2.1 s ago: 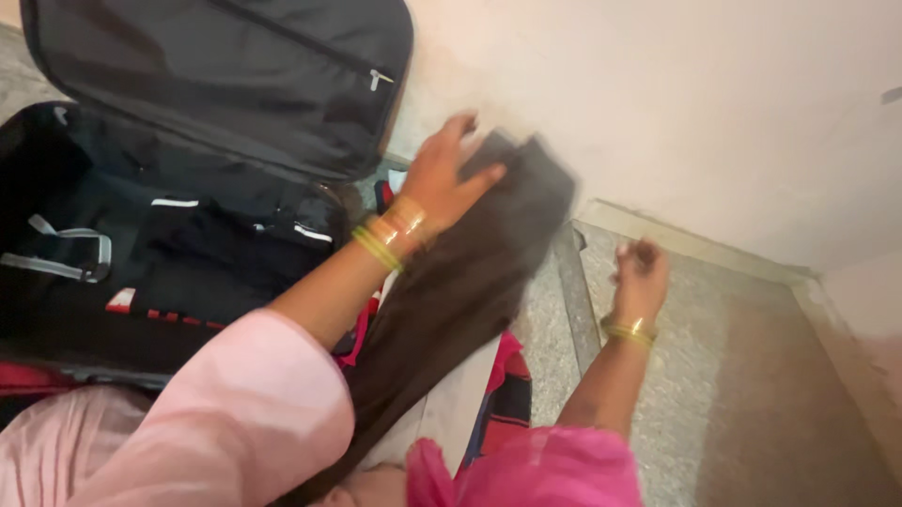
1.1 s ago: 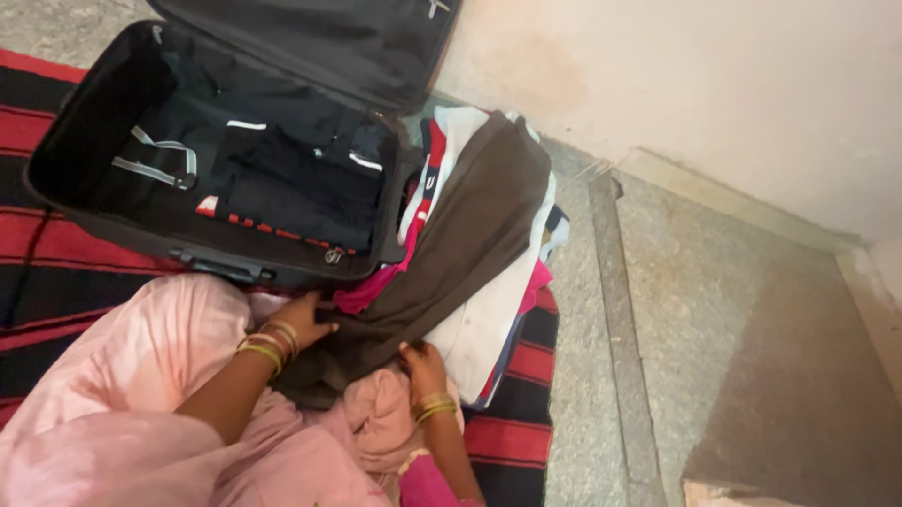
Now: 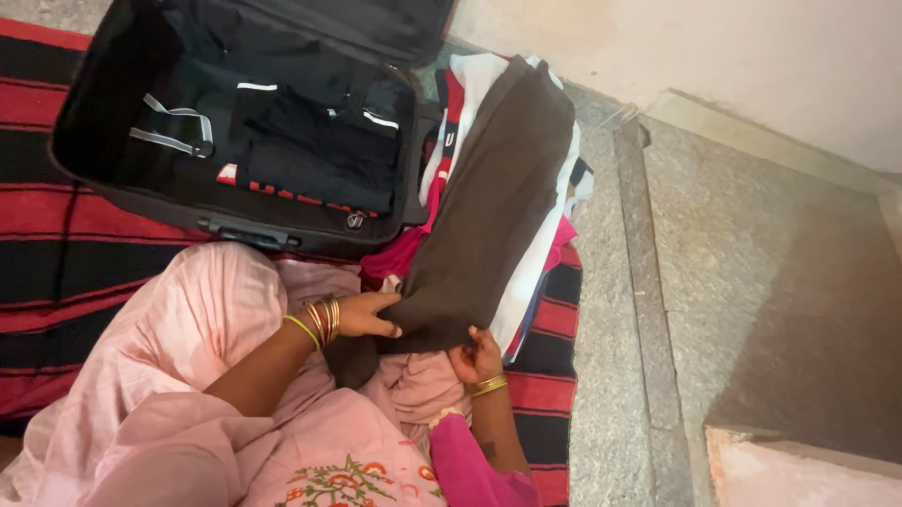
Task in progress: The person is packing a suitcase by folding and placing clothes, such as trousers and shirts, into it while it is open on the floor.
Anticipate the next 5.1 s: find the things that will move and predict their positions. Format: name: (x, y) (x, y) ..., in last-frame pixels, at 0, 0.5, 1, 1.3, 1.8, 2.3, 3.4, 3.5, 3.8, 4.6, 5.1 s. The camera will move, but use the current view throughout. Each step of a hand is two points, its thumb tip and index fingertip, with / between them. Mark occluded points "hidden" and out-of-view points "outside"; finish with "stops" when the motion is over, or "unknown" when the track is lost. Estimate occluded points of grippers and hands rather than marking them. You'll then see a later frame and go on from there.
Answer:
brown trousers: (486, 218) (485, 230) (500, 232) (501, 240) (497, 240) (491, 249) (485, 242) (485, 242) (490, 238) (559, 167) (495, 219)
left hand: (397, 333)/(399, 297) (399, 315)/(414, 291) (428, 360)/(452, 304) (441, 374)/(454, 361) (455, 395)/(472, 362) (455, 367)/(468, 360) (404, 335)/(418, 327) (404, 336)/(419, 326) (417, 299)/(432, 298) (557, 159)/(561, 142) (429, 318)/(416, 325)
right hand: (469, 330)/(468, 310) (468, 351)/(470, 327) (527, 366)/(531, 325) (485, 394)/(484, 366) (549, 386)/(549, 348) (523, 378)/(496, 378) (478, 342)/(468, 338) (484, 344)/(479, 339) (508, 346)/(506, 331) (635, 225)/(632, 235) (505, 345)/(493, 345)

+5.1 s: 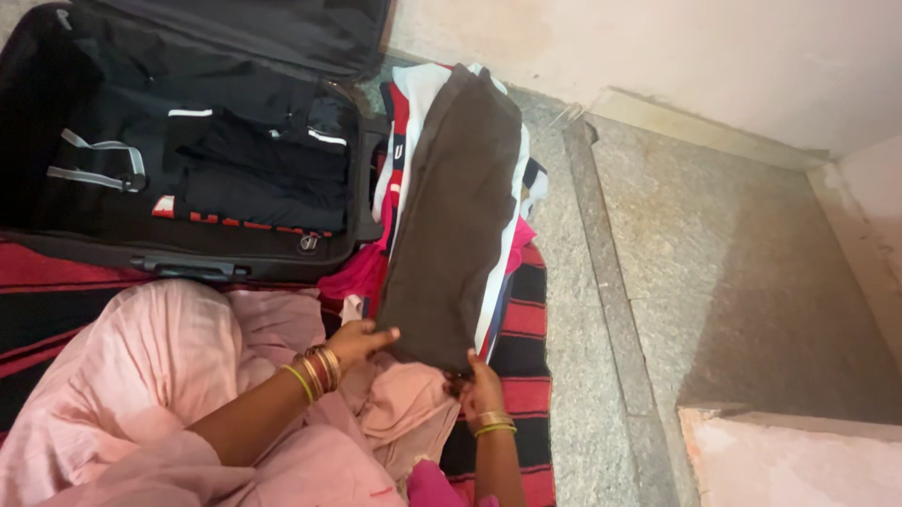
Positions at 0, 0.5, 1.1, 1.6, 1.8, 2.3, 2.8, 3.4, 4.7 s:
brown trousers: (451, 225) (456, 221) (451, 223) (467, 209) (474, 208) (449, 220) stops
left hand: (394, 334)/(382, 343) (390, 329)/(395, 318) (390, 321)/(388, 306) (425, 306)/(433, 283) (441, 309)/(446, 286) (388, 358)/(388, 337) (362, 364)/(357, 352) (279, 339)/(293, 345) (18, 347)/(62, 317)
right hand: (475, 351)/(464, 352) (464, 351)/(463, 343) (463, 342)/(467, 348) (511, 322)/(517, 321) (521, 329)/(527, 326) (429, 394)/(436, 395) (367, 422)/(373, 418) (340, 447)/(343, 441) (427, 415)/(425, 406)

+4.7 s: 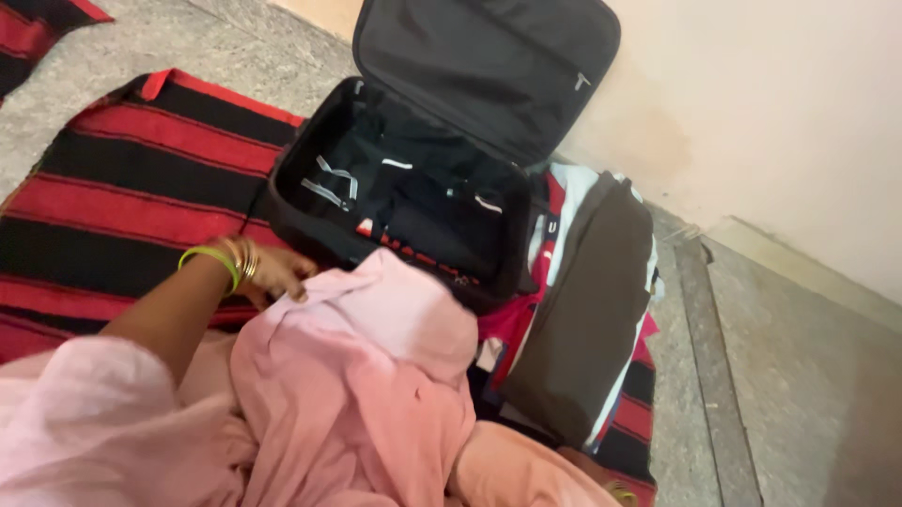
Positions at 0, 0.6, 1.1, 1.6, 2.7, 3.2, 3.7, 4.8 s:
left hand: (305, 302)/(321, 292) (250, 249)/(241, 241) (264, 260)/(263, 248) (263, 256)/(250, 237) (286, 322)/(295, 285) (283, 317)/(281, 278) (296, 300)/(289, 262) (322, 276)/(343, 222)
right hand: (535, 465)/(533, 458) (416, 395)/(412, 366) (439, 356)/(440, 352) (438, 355)/(459, 316) (452, 366)/(460, 348) (451, 374)/(453, 349) (444, 348)/(453, 329) (453, 318)/(459, 290)

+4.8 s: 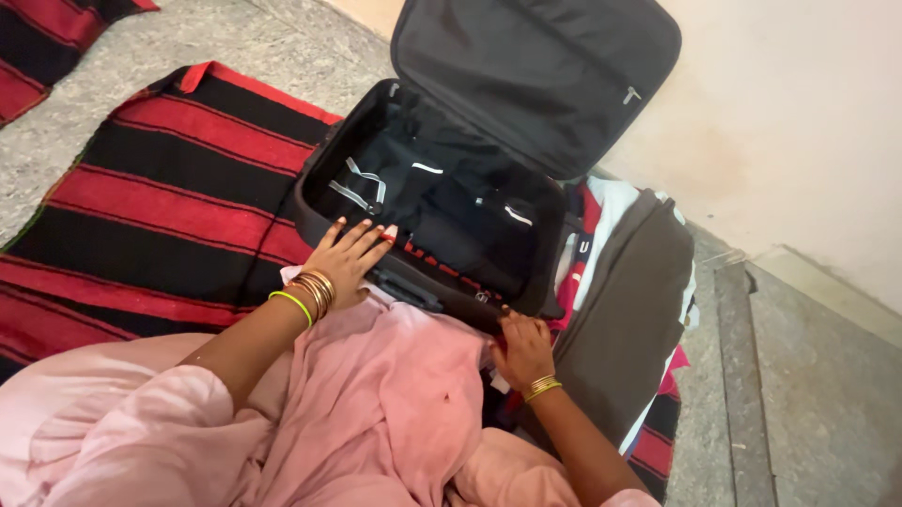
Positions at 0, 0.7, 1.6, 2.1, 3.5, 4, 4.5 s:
black garment: (462, 242) (464, 248) (471, 252) (470, 254) (462, 256) (463, 269) (460, 270)
left hand: (366, 293)/(389, 239) (405, 259)/(404, 242) (439, 251)/(443, 219) (429, 258)/(447, 220) (429, 241)/(429, 216) (451, 251)/(438, 244) (432, 278)/(426, 247)
right hand: (493, 343)/(502, 315) (484, 288)/(501, 287) (475, 293)/(498, 274) (474, 292)/(488, 280) (480, 291)/(510, 267) (479, 278)/(506, 256) (480, 280)/(512, 265)

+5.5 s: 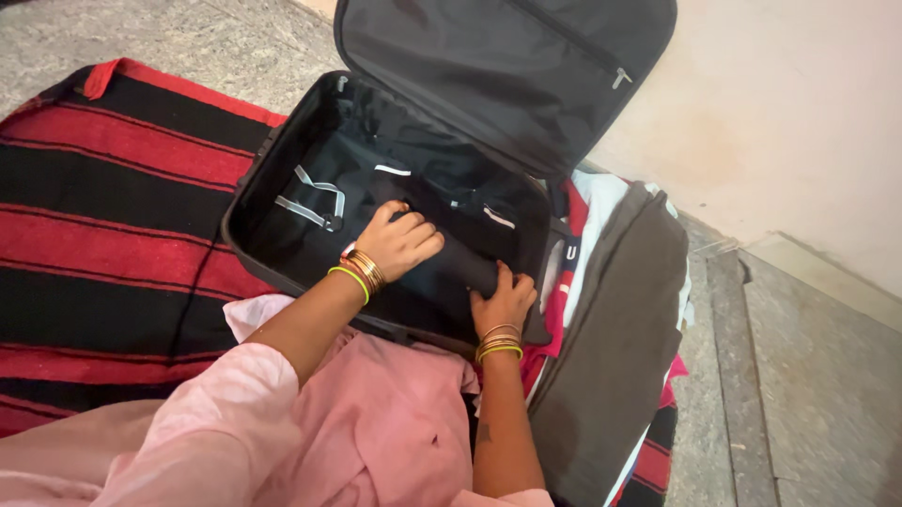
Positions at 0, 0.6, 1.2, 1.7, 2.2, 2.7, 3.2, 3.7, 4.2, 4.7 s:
black garment: (454, 265) (428, 295) (423, 298) (427, 297) (428, 292) (430, 293) (421, 313) (420, 326) stops
left hand: (428, 242)/(434, 237) (397, 318)/(399, 276) (404, 296)/(396, 280) (411, 308)/(391, 285) (405, 305)/(402, 263) (395, 301)/(408, 274) (379, 306)/(390, 291) (380, 326)/(385, 320) (375, 346)/(389, 323) (385, 307)/(395, 295)
right hand: (474, 292)/(501, 262) (438, 332)/(455, 306) (436, 313)/(451, 301) (443, 316)/(454, 301) (441, 316)/(459, 281) (451, 312)/(459, 287) (458, 339)/(465, 316) (458, 363)/(463, 346) (458, 367)/(458, 357) (454, 367)/(461, 349)

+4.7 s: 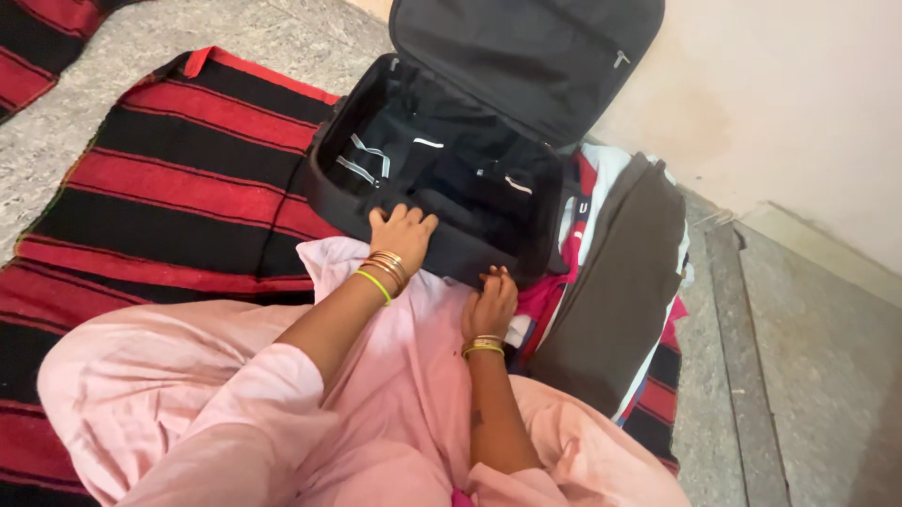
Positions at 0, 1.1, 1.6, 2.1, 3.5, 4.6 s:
black garment: (451, 251) (464, 268) (458, 264) (439, 267) (421, 277) (432, 279)
left hand: (423, 234)/(431, 225) (416, 250)/(431, 241) (400, 260)/(425, 250) (383, 288)/(413, 265) (370, 345)/(390, 320) (431, 346)/(410, 337)
right hand: (479, 290)/(485, 275) (563, 288)/(558, 275) (481, 290)/(488, 268) (460, 320)/(479, 280) (457, 370)/(461, 347) (471, 354)/(468, 330)

